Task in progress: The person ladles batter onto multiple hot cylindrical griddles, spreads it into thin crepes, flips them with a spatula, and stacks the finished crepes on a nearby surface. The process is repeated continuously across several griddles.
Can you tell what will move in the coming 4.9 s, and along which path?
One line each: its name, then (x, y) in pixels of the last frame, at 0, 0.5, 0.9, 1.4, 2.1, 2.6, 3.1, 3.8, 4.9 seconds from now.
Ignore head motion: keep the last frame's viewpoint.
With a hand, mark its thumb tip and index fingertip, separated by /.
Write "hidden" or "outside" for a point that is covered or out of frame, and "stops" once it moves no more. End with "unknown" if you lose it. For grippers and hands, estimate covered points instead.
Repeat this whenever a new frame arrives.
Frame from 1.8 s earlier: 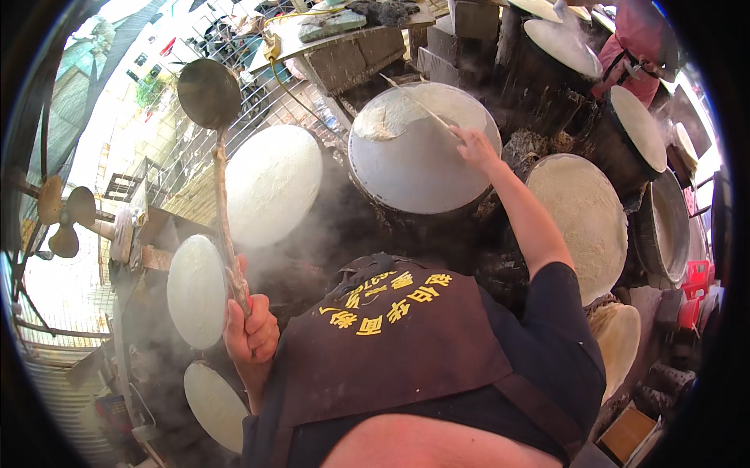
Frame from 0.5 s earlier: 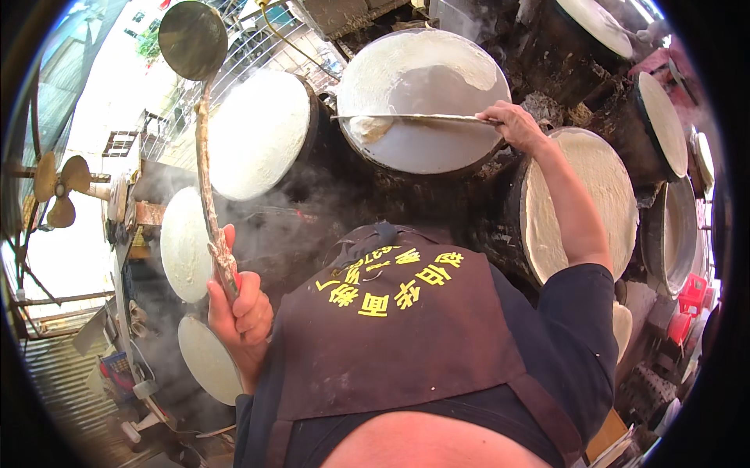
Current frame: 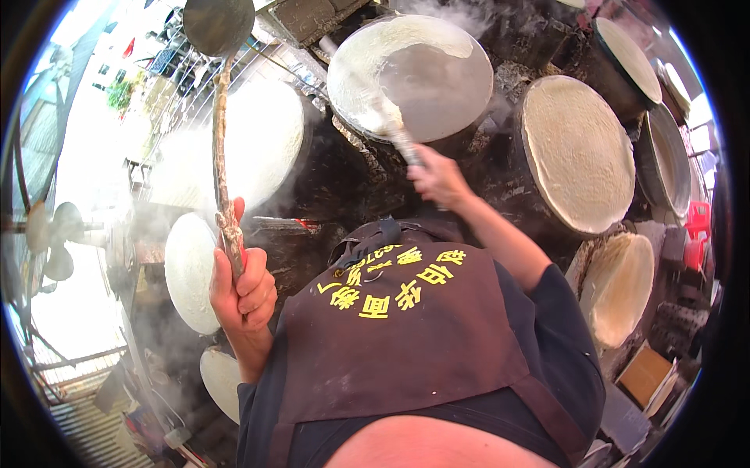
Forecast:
long-handled metal ladle: (219, 123) (232, 154) (245, 143) (269, 116) (317, 75) (341, 52) (351, 60) (332, 73) (253, 121)
long flat batter-coated spatula: (381, 108) (433, 142) (413, 144) (449, 116) (469, 66) (473, 64) (475, 56) (458, 72) (431, 91)
left hand: (209, 248)/(232, 205) (211, 247)/(234, 213) (214, 245)/(241, 211) (229, 240)/(258, 199) (258, 204)/(293, 165) (275, 174)/(308, 138) (279, 172)/(312, 146) (288, 202)/(323, 168) (241, 248)/(267, 205)
right hand: (418, 170)/(414, 146) (451, 202)/(453, 176) (448, 198)/(449, 173) (477, 165)/(478, 141) (481, 113)/(484, 94) (477, 84)/(475, 65) (482, 101)/(482, 83) (479, 122)/(475, 96) (462, 135)/(452, 108)

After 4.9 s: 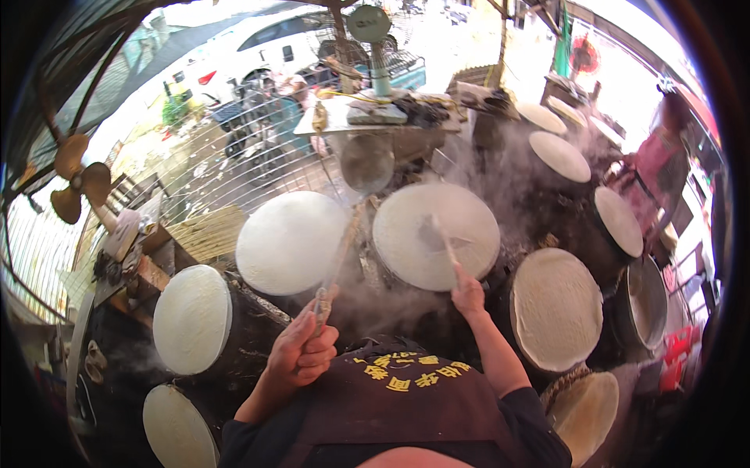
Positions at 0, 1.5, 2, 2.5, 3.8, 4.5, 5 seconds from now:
long-handled metal ladle: (349, 234) (364, 249) (376, 261) (383, 266) (378, 279) (340, 299) (404, 320)
long flat batter-coated spatula: (448, 248) (461, 273) (464, 279) (470, 281) (454, 311) (457, 317) (355, 316)
left hand: (307, 314)/(331, 293) (311, 317)/(338, 302) (320, 313)/(347, 300) (338, 299)/(357, 294) (336, 311)/(359, 309) (291, 329)/(314, 326) (353, 329)/(373, 342)
right hand: (461, 288)/(460, 265) (467, 320)/(465, 298) (457, 300)/(463, 283) (469, 314)/(475, 293) (437, 369)/(450, 349) (439, 361)/(451, 341) (399, 364)/(392, 343)

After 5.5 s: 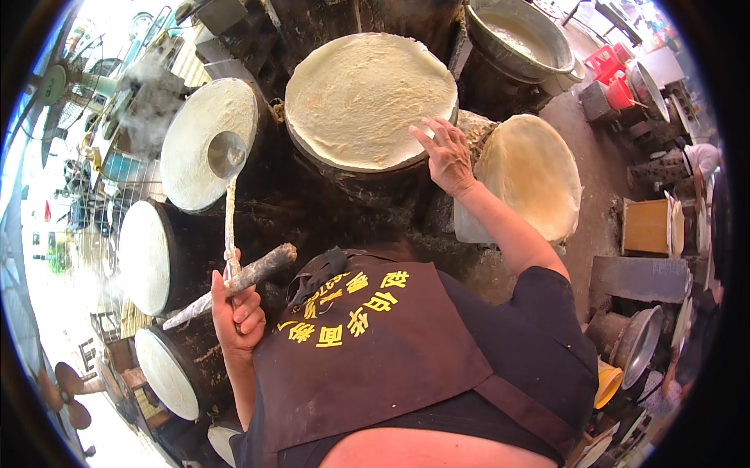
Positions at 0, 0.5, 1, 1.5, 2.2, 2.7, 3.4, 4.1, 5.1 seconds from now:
long-handled metal ladle: (231, 205) (224, 203) (183, 242) (218, 222) (294, 200) (263, 216) (206, 252) (251, 223) (285, 209)
long flat batter-coated spatula: (232, 284) (235, 288) (215, 335) (230, 335) (292, 328) (285, 336) (250, 357) (257, 324) (377, 177)
large round thin crepe: (370, 99) (361, 82) (351, 70) (522, 122) (523, 182) (559, 167) (380, 93) (373, 94) (373, 94)
left hand: (214, 273)/(236, 252) (212, 279)/(235, 253) (185, 330)/(203, 298) (199, 327)/(222, 292) (265, 327)/(281, 281) (251, 335)/(271, 290) (216, 358)/(230, 320) (239, 311)/(259, 282) (288, 289)/(292, 259)
right hand: (429, 148)/(412, 131) (408, 91)/(410, 96) (424, 44)/(430, 43) (627, 104)/(623, 98) (565, 210)/(567, 209) (594, 124)/(597, 121) (442, 84)/(430, 70) (327, 244)/(310, 218) (458, 238)/(438, 220)

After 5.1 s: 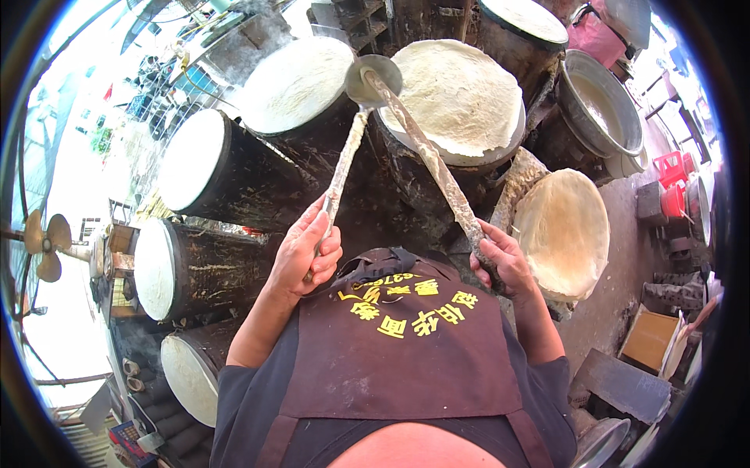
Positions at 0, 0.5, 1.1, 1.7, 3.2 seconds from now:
long-handled metal ladle: (349, 146) (370, 154) (349, 142) (335, 148) (322, 164)
long flat batter-coated spatula: (434, 161) (505, 137) (490, 155) (488, 151) (482, 138)
left hand: (321, 212)/(334, 192) (320, 217)/(347, 202) (295, 225)/(323, 203) (287, 237)/(312, 212) (284, 250)/(307, 226)
right hand: (482, 241)/(471, 221) (526, 236)/(523, 207) (510, 238)/(508, 210) (508, 229)/(504, 198) (524, 207)/(511, 180)

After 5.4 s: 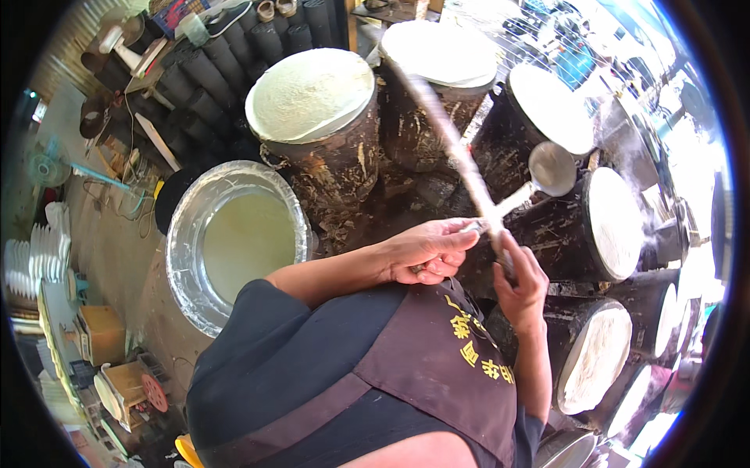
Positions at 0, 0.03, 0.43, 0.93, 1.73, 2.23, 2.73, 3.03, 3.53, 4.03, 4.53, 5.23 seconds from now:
long-handled metal ladle: (516, 199) (500, 189) (332, 136) (235, 183) (216, 199) (211, 207) (213, 208) (211, 205) (215, 203) (217, 190) (216, 193) (229, 195)
long flat batter-coated spatula: (455, 150) (420, 143) (242, 199) (378, 95) (387, 105) (376, 101) (366, 104) (370, 121) (364, 73) (368, 101) (386, 109) (355, 102)
left hand: (475, 228)/(474, 240) (461, 224)/(464, 234) (298, 189)/(318, 182) (240, 241)/(246, 224) (224, 250)/(233, 231) (220, 261)/(228, 240) (222, 262)/(231, 240) (220, 261)/(230, 238) (222, 260)/(231, 239) (220, 249)/(231, 226) (220, 253)/(231, 230) (232, 252)/(243, 233)
right hand: (501, 265)/(505, 233) (488, 260)/(485, 227) (340, 223)/(309, 202) (416, 140)/(401, 120) (437, 163)/(427, 147) (408, 125)/(400, 121) (409, 142)/(390, 126) (420, 158)/(402, 136) (398, 104)/(380, 88) (415, 142)/(394, 123) (425, 150)/(408, 128) (404, 166)/(394, 136)

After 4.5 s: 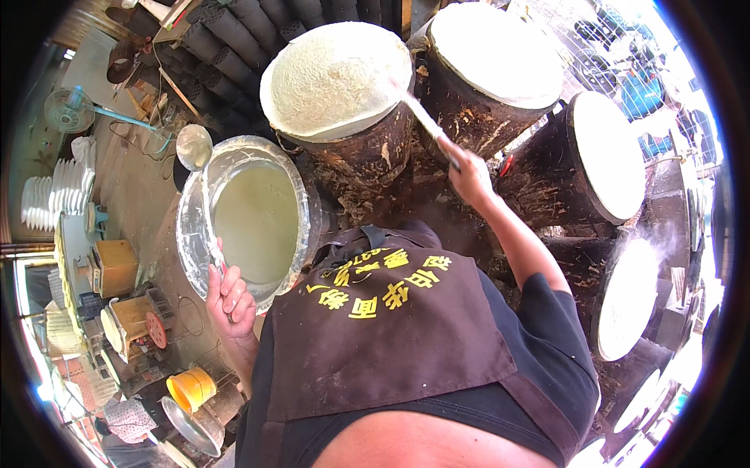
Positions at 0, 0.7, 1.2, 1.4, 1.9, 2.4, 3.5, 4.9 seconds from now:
long-handled metal ladle: (207, 205) (222, 204) (230, 199) (218, 208) (204, 224) (201, 219) (367, 238) (435, 466)
long flat batter-coated spatula: (420, 112) (380, 105) (195, 279) (209, 278) (206, 292) (214, 297) (274, 285) (311, 427)
large round thin crepe: (335, 80) (335, 80) (335, 80) (335, 80) (336, 76) (352, 17) (477, 352) outside
left hand: (208, 269)/(221, 243) (220, 267)/(234, 243) (221, 252)/(242, 244) (212, 259)/(228, 244) (202, 277)/(215, 259) (203, 283)/(221, 260) (278, 273)/(319, 260) (315, 448)/(371, 430)
right hand: (455, 170)/(441, 141) (421, 195)/(418, 155) (254, 273)/(233, 255) (274, 215)/(264, 193) (330, 111)/(330, 111) outside (499, 371)/(499, 374) outside

